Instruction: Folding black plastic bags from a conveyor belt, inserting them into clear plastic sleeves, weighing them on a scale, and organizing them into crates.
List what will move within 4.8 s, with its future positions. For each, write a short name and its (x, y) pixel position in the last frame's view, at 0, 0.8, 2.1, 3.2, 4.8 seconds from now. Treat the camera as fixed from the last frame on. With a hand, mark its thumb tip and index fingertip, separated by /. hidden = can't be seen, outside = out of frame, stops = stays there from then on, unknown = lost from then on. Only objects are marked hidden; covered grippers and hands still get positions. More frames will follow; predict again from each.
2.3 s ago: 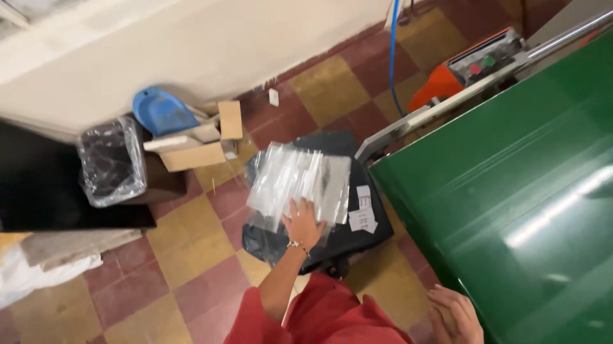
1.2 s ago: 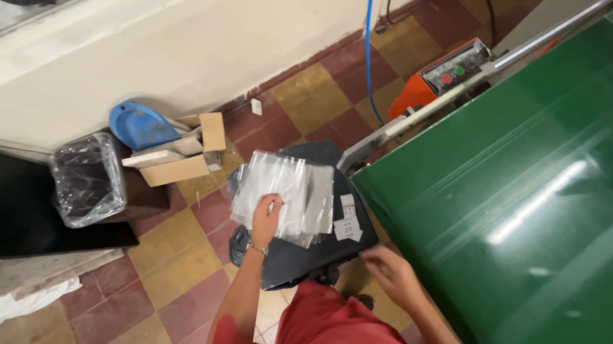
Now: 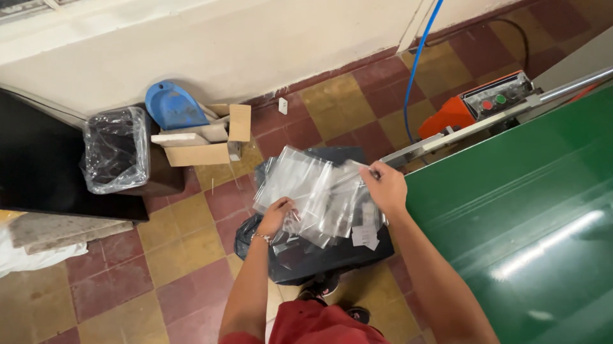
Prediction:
clear plastic sleeve: (330, 203) (350, 202) (343, 220) (298, 205) hidden
left hand: (296, 207)/(300, 209) (324, 178)/(309, 173) (328, 188)/(326, 188) (275, 192)/(273, 191) (461, 273)/(465, 268)
right hand: (360, 171)/(369, 180) (381, 164)/(380, 182) (372, 189)/(367, 190) (298, 185)/(298, 184) unknown

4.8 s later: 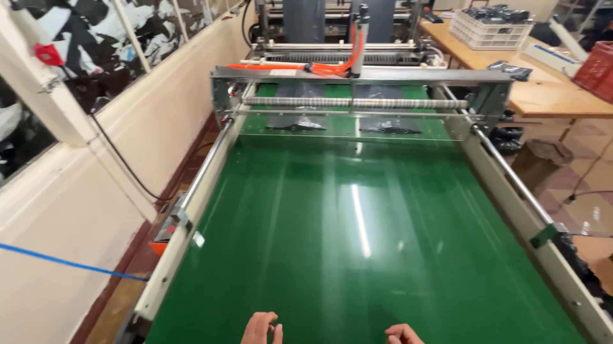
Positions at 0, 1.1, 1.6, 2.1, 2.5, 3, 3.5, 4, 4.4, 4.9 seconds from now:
stack of black plastic bags: (386, 111) (386, 111) (386, 111) (386, 111) (386, 111) (445, 202) (465, 217) (484, 207) (461, 221) (420, 243)

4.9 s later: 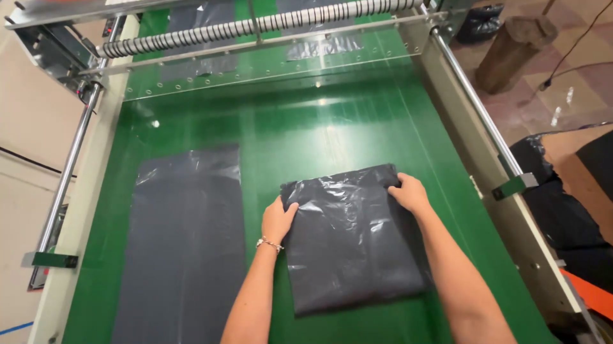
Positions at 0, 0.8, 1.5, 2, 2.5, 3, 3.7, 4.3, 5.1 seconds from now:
stack of black plastic bags: (352, 239) (353, 233) (356, 271) (354, 274) (359, 267) (387, 283) (392, 275) stops
stack of black plastic bags: (184, 250) (184, 250) (184, 250) (184, 250) (184, 250) (184, 250) (182, 276) (180, 273) (221, 258)
left hand: (297, 202)/(289, 201) (339, 227)/(353, 228) (300, 249)/(288, 241) (363, 282)/(346, 248) (322, 306)/(318, 310) (359, 272)/(347, 275) outside outside (147, 242)/(144, 235)
right hand: (387, 189)/(393, 185) (382, 181)/(381, 173) (410, 288)/(409, 270) (341, 258)/(349, 229) (348, 315)/(342, 280) (410, 297)/(403, 293) outside outside (267, 219)/(267, 207)

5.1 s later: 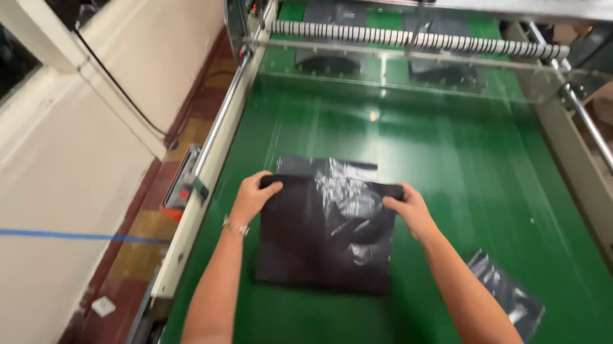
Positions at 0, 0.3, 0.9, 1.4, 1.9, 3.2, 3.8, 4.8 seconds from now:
stack of black plastic bags: (326, 227) (323, 224) (325, 221) (318, 238) (320, 240) (340, 267) (310, 266) (308, 257)
left hand: (282, 189)/(278, 183) (285, 175)/(278, 169) (322, 190)/(325, 195) (251, 194)/(280, 205) (337, 243)/(335, 219) (321, 258)/(300, 259) (220, 220)/(208, 220) (210, 204)/(190, 194)
right hand: (380, 204)/(384, 194) (368, 180)/(371, 173) (358, 180)/(360, 172) (370, 256)/(365, 251) (316, 232)/(322, 210) (358, 279)/(351, 277) (322, 252)/(320, 245) (319, 246)/(316, 237)

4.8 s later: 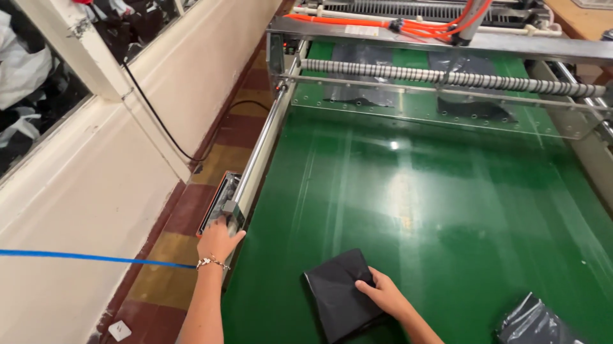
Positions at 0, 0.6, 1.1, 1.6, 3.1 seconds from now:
stack of black plastic bags: (343, 292) (394, 322) outside outside hidden
left hand: (244, 232)/(224, 221) (240, 231)/(217, 224) outside outside unknown
right hand: (356, 282)/(351, 272) (413, 319)/(406, 303) outside outside unknown

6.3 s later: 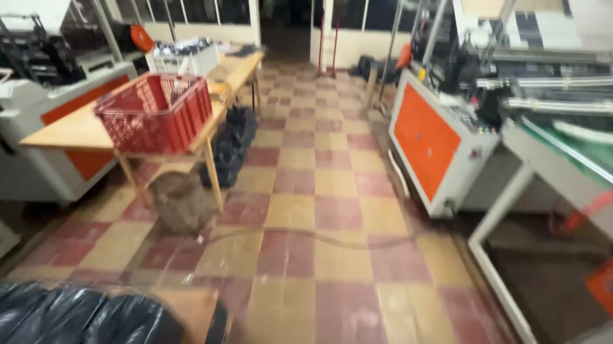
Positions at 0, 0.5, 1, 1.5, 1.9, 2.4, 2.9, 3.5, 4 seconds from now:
stack of black plastic bags: hidden hidden (287, 117) (285, 60) (265, 61) (246, 42) (233, 50) (236, 54) (237, 46)
white digital kitchen scale: hidden hidden (224, 37) (224, 37) (224, 37) (224, 37) (222, 42) (219, 48) (229, 52)

